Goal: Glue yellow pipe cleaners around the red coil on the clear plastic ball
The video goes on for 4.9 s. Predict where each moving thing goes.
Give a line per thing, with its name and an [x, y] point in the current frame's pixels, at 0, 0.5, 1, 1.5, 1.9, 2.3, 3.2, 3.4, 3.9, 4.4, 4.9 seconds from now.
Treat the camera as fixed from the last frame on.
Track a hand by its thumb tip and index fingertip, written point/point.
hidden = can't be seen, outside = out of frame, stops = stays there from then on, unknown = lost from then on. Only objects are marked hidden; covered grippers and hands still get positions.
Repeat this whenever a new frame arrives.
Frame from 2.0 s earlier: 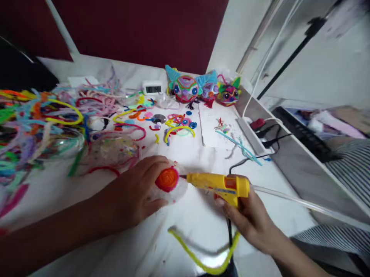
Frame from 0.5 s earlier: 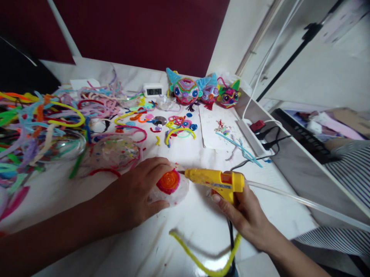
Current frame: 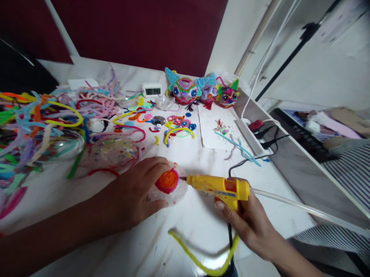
yellow hot glue gun: [223, 187] [216, 178] [218, 179] [223, 189] [221, 156] [214, 158] stops
yellow pipe cleaner: [210, 272] [210, 272] [210, 272] [210, 272] [210, 272] [210, 272] [173, 234] [191, 183] [187, 168] [184, 170] [183, 174]
left hand: [159, 196]/[173, 169] [160, 195]/[174, 169] [163, 194]/[173, 169] [161, 194]/[175, 171] [164, 192]/[172, 170] [166, 193]/[172, 173] [166, 191]/[174, 172] [166, 193]/[175, 170] [170, 203]/[173, 172] [170, 202]/[175, 169] [167, 195]/[176, 170]
right hand: [218, 202]/[216, 193] [212, 192]/[214, 188] [212, 194]/[214, 189] [219, 206]/[220, 199] [215, 169]/[223, 165] [186, 244]/[192, 235] [186, 242]/[174, 235] [201, 184]/[197, 185] [196, 172]/[193, 171] [194, 174]/[190, 173] [192, 179]/[188, 178]

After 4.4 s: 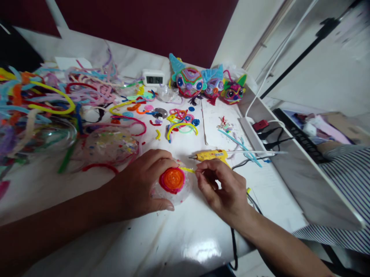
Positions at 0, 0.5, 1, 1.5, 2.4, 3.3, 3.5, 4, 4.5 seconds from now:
yellow pipe cleaner: [191, 170] [191, 175] [188, 179] [191, 190] [191, 223] [202, 222] [202, 222] [202, 222] [209, 222]
left hand: [171, 200]/[178, 167] [167, 193]/[180, 169] [168, 191]/[180, 168] [170, 194]/[181, 166] [170, 193]/[181, 166] [171, 194]/[181, 168] [169, 192]/[181, 168] [169, 197]/[178, 165] [153, 191]/[178, 166]
right hand: [200, 174]/[196, 173] [198, 179]/[195, 178] [194, 183]/[191, 182] [192, 195]/[185, 189] [192, 192]/[184, 188] [184, 181]/[178, 178] [185, 180]/[179, 182] [185, 182]/[177, 179] [183, 182]/[176, 175]

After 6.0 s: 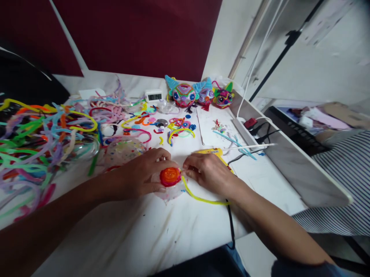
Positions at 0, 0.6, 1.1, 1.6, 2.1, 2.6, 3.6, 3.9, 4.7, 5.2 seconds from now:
yellow hot glue gun: [214, 152] [214, 152] [212, 155] [221, 144] [264, 151] [225, 184] [212, 179] [210, 173] [213, 177] [212, 174]
yellow pipe cleaner: [205, 201] [207, 201] [213, 201] [216, 200] [217, 192] [207, 194] [199, 189] [200, 189] [203, 197] [204, 197]
left hand: [161, 183]/[177, 170] [163, 190]/[177, 169] [158, 195]/[177, 170] [162, 192]/[178, 169] [167, 187]/[175, 162] [167, 187]/[176, 161] [166, 186]/[175, 162] stops
right hand: [184, 170]/[183, 174] [209, 176]/[203, 177] [221, 169]/[224, 170] [233, 152]/[235, 155] [249, 171]/[250, 170] [215, 196]/[220, 193] [209, 193]/[211, 192] [205, 186]/[209, 191] [208, 189]/[209, 191] [207, 187]/[209, 186]

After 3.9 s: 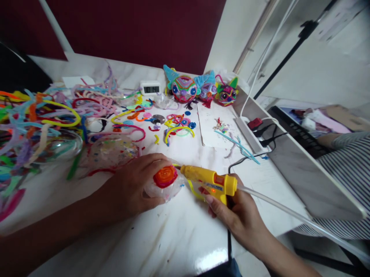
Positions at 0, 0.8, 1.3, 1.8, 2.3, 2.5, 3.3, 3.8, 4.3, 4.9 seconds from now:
yellow hot glue gun: [212, 182] [214, 186] [213, 183] [211, 180] [216, 190] [217, 191] [216, 191] [215, 186] [209, 177] [216, 188]
yellow pipe cleaner: [198, 197] [202, 205] [203, 206] [202, 210] [204, 213] [204, 214] [204, 216] [203, 217] [201, 221] [203, 218]
right hand: [205, 196]/[209, 202] [208, 199]/[210, 200] [207, 196]/[209, 195] [204, 194]/[209, 199] [209, 203]/[213, 211] [209, 203]/[213, 209] [211, 204]/[212, 206] [209, 198]/[211, 202] [204, 191]/[211, 195] [210, 200]/[214, 207]

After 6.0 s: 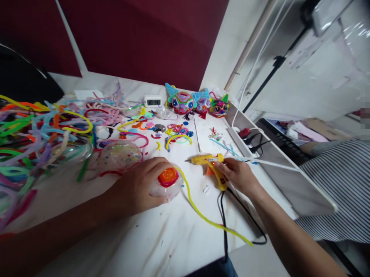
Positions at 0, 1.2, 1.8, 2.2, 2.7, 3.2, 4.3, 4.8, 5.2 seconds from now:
yellow pipe cleaner: [208, 220] [182, 188] [195, 224] [201, 220] [202, 219] [186, 182] [208, 209] stops
right hand: [212, 162]/[219, 168] [179, 194]/[173, 181] [182, 190]/[175, 181] [189, 186]/[178, 175] [187, 189]/[177, 174] [186, 189]/[177, 176] [189, 181]/[182, 171] [213, 177]/[214, 174] [213, 173]/[216, 176]

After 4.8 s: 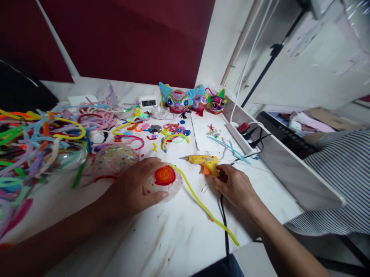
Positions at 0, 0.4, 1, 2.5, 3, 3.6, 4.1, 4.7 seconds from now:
yellow hot glue gun: [207, 162] [206, 163] [219, 162] [205, 173] [206, 173] [205, 172] [211, 181] [209, 178]
right hand: [212, 175]/[213, 172] [211, 171]/[215, 174] [213, 179]/[218, 171] [203, 188]/[204, 183] [204, 187]/[205, 182] [202, 186]/[204, 181] [209, 196]/[210, 194] [207, 195]/[210, 194]

